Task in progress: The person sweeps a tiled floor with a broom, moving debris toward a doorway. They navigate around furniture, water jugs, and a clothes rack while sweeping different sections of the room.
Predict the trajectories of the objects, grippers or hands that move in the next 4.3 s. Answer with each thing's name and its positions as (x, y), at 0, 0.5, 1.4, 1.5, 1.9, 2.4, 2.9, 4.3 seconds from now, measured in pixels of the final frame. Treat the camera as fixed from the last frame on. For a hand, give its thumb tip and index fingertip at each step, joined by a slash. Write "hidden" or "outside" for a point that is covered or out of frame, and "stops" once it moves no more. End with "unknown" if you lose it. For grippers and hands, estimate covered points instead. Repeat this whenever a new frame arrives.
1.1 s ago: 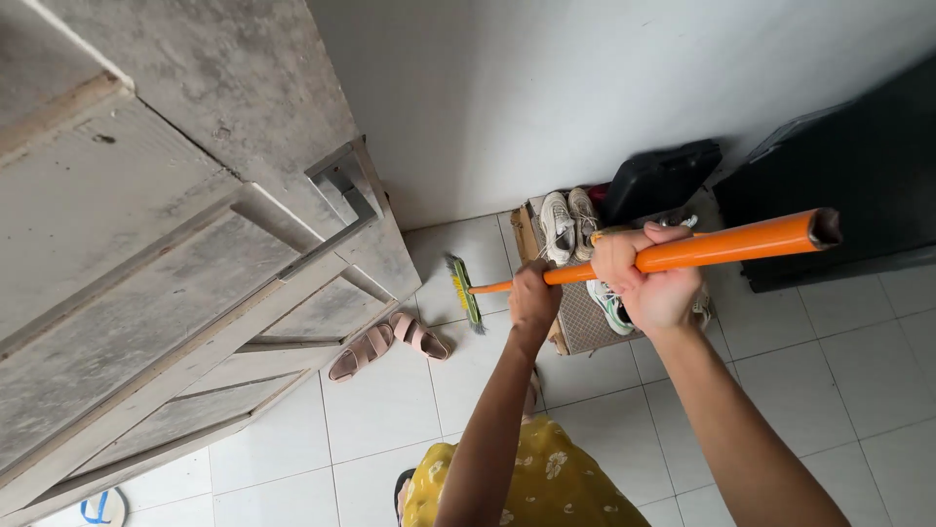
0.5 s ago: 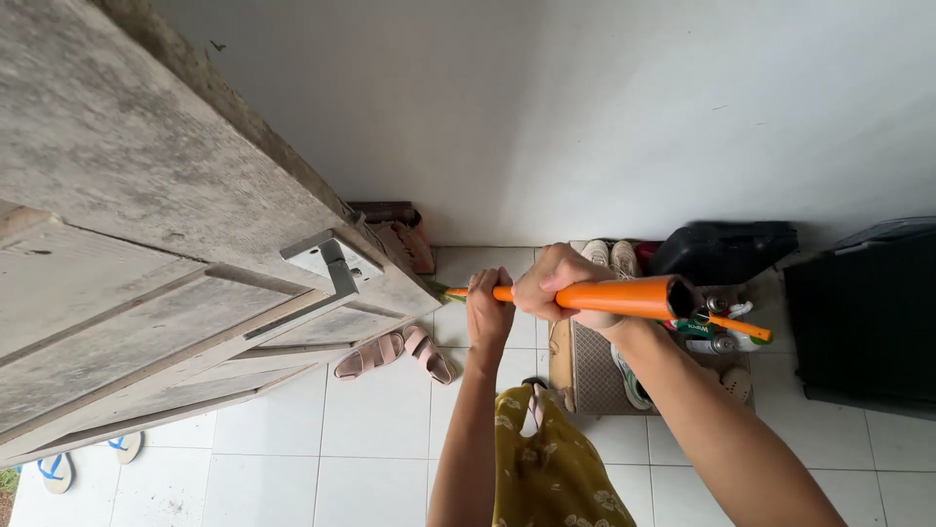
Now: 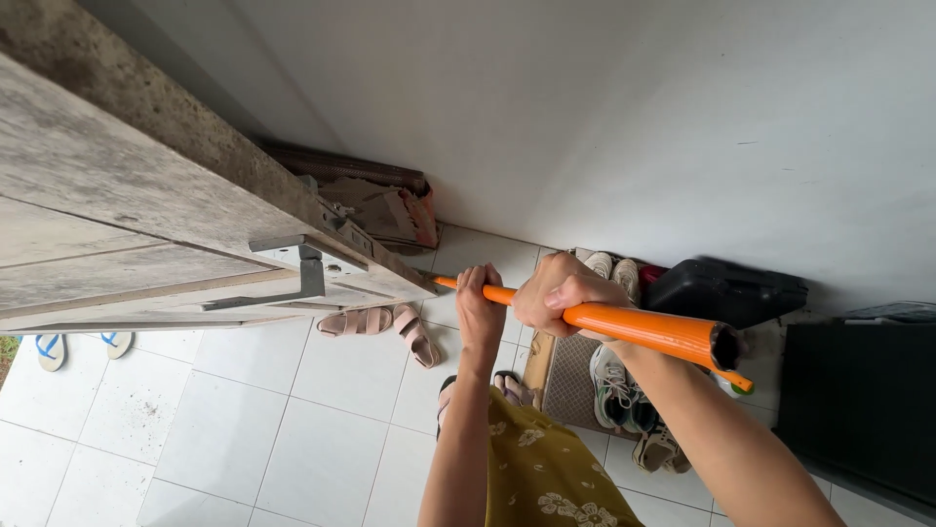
broom with orange handle: (456, 284) (484, 284) (361, 239) (346, 246) (352, 260) (374, 266) (438, 275) (549, 309)
left hand: (488, 270)/(492, 291) (523, 279)/(517, 288) (390, 240)/(391, 248) (374, 248)/(371, 253) (375, 266)/(373, 273) (396, 277)/(398, 281) (456, 295)/(457, 300) (566, 350)/(571, 353)
right hand: (542, 303)/(586, 331) (626, 244)/(627, 288) (476, 203)/(467, 237) (439, 214)/(432, 242) (416, 244)/(408, 273) (451, 260)/(450, 286) (518, 279)/(522, 316) (708, 391)/(692, 413)

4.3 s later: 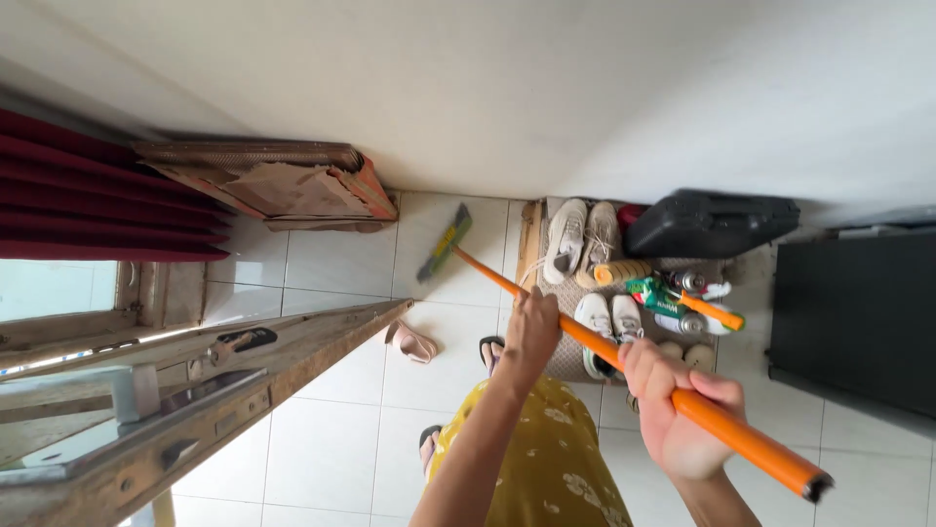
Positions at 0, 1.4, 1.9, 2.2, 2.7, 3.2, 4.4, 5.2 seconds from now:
broom with orange handle: (512, 288) (485, 476) outside outside outside outside outside outside
left hand: (542, 322)/(548, 324) (511, 461)/(522, 463) outside outside outside outside outside outside
right hand: (691, 382)/(675, 405) outside outside outside outside outside outside outside

